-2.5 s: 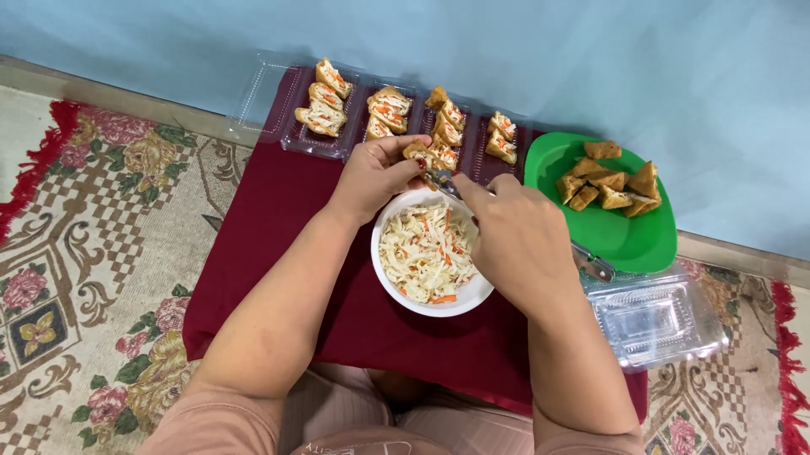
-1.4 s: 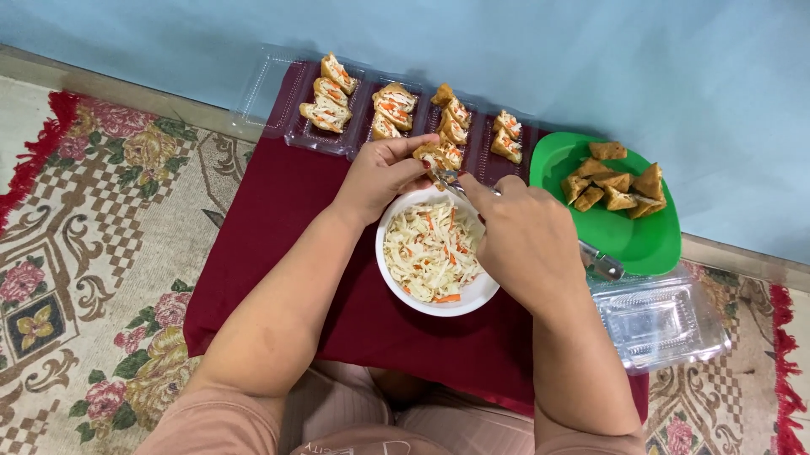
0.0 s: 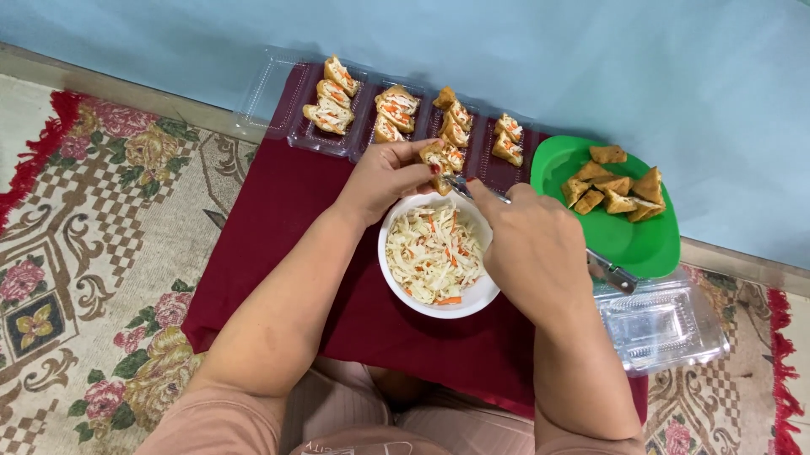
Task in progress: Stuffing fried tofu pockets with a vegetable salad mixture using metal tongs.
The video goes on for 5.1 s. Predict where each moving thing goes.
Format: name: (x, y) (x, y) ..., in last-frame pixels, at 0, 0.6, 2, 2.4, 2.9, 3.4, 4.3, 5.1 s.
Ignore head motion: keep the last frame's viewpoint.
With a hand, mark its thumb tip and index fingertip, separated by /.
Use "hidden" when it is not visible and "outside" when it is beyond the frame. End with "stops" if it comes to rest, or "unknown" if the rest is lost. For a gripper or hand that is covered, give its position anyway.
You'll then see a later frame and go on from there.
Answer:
metal tongs: (500, 209) (515, 249) (499, 273) (499, 272) (530, 270) (523, 262) (532, 245) (520, 240)
stuffed fried tofu pocket: (435, 164) (428, 161) (415, 150) (398, 172) (403, 171) (415, 179) (429, 197) (429, 201)
left hand: (431, 174)/(433, 145) (423, 170)/(434, 142) (404, 163)/(412, 121) (389, 179)/(388, 146) (396, 190)/(392, 149) (417, 200)/(407, 160) (423, 216)/(425, 174) (427, 222)/(430, 185)
right hand: (506, 217)/(475, 190) (508, 251)/(491, 196) (493, 274)/(475, 236) (498, 274)/(478, 239) (527, 273)/(514, 232) (514, 262)/(504, 231) (525, 249)/(498, 229) (518, 241)/(482, 219)

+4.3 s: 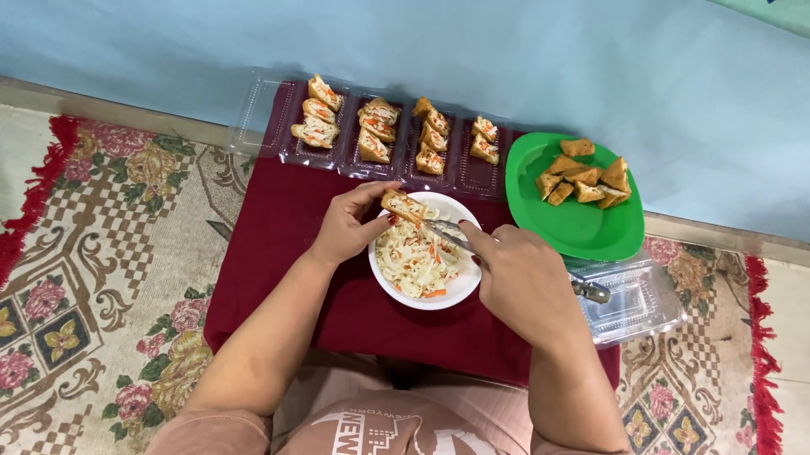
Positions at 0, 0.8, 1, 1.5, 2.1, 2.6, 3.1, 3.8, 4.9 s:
metal tongs: (491, 248) (481, 243) (477, 242) (486, 247) (488, 253) (472, 257) (472, 258) (472, 260) (469, 264)
stuffed fried tofu pocket: (404, 206) (404, 210) (402, 209) (405, 207) (402, 205) (396, 196) (395, 195) (397, 195) (391, 190)
left hand: (400, 223)/(398, 185) (403, 229)/(404, 195) (404, 229)/(404, 196) (402, 227)/(402, 194) (401, 225)/(399, 193) (398, 215)/(391, 182) (398, 215)/(390, 182) (398, 215)/(393, 182) (395, 210)/(382, 181)
right hand: (484, 252)/(462, 235) (479, 244)/(449, 226) (477, 245)/(447, 224) (486, 262)/(476, 226) (485, 266)/(477, 233) (469, 263)/(455, 237) (475, 260)/(458, 232) (471, 266)/(455, 232) (467, 262)/(457, 235)

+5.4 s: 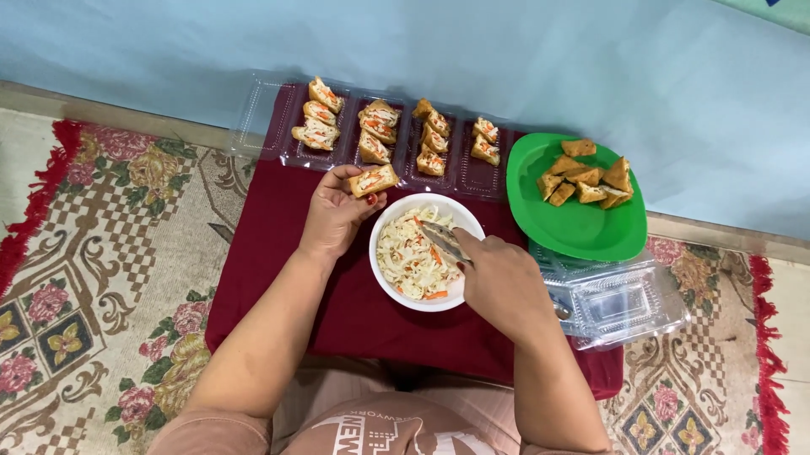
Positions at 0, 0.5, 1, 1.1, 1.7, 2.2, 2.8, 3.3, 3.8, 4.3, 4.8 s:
metal tongs: (473, 259) (472, 258) (464, 255) (465, 255) (459, 248) (453, 247) (466, 248) (467, 254) (439, 246) stops
stuffed fried tofu pocket: (373, 181) (385, 182) (388, 193) (389, 193) (392, 199) (395, 205) (395, 193) (375, 190) (364, 189) (383, 184) (479, 168)
left hand: (373, 200)/(357, 174) (377, 205)/(368, 176) (388, 223)/(373, 185) (393, 229)/(377, 173) (406, 227)/(391, 184) (407, 230)/(400, 192) (399, 219)/(385, 171) (363, 187)/(372, 174) (363, 188)/(357, 179) (382, 184)/(378, 162) (468, 166)/(477, 140)
right hand: (470, 262)/(457, 237) (473, 270)/(456, 230) (465, 270)/(449, 228) (466, 267)/(450, 226) (459, 259)/(445, 222) (452, 254)/(440, 217) (459, 259)/(456, 219) (463, 265)/(451, 225) (433, 267)/(416, 227) (490, 300)/(491, 280) (493, 288)/(504, 267)

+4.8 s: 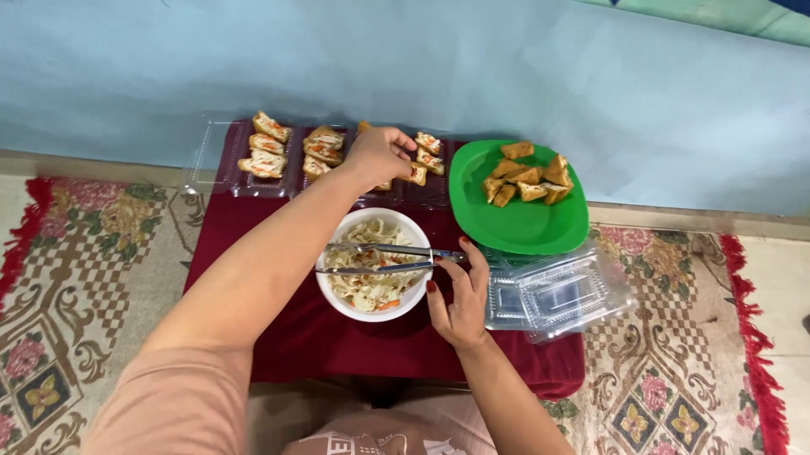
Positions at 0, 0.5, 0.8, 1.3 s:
stuffed fried tofu pocket: (414, 173) (435, 182) (434, 181) (428, 177)
left hand: (408, 173)/(414, 149) (430, 176)/(416, 146) (428, 174)/(413, 142) (425, 147)/(414, 134)

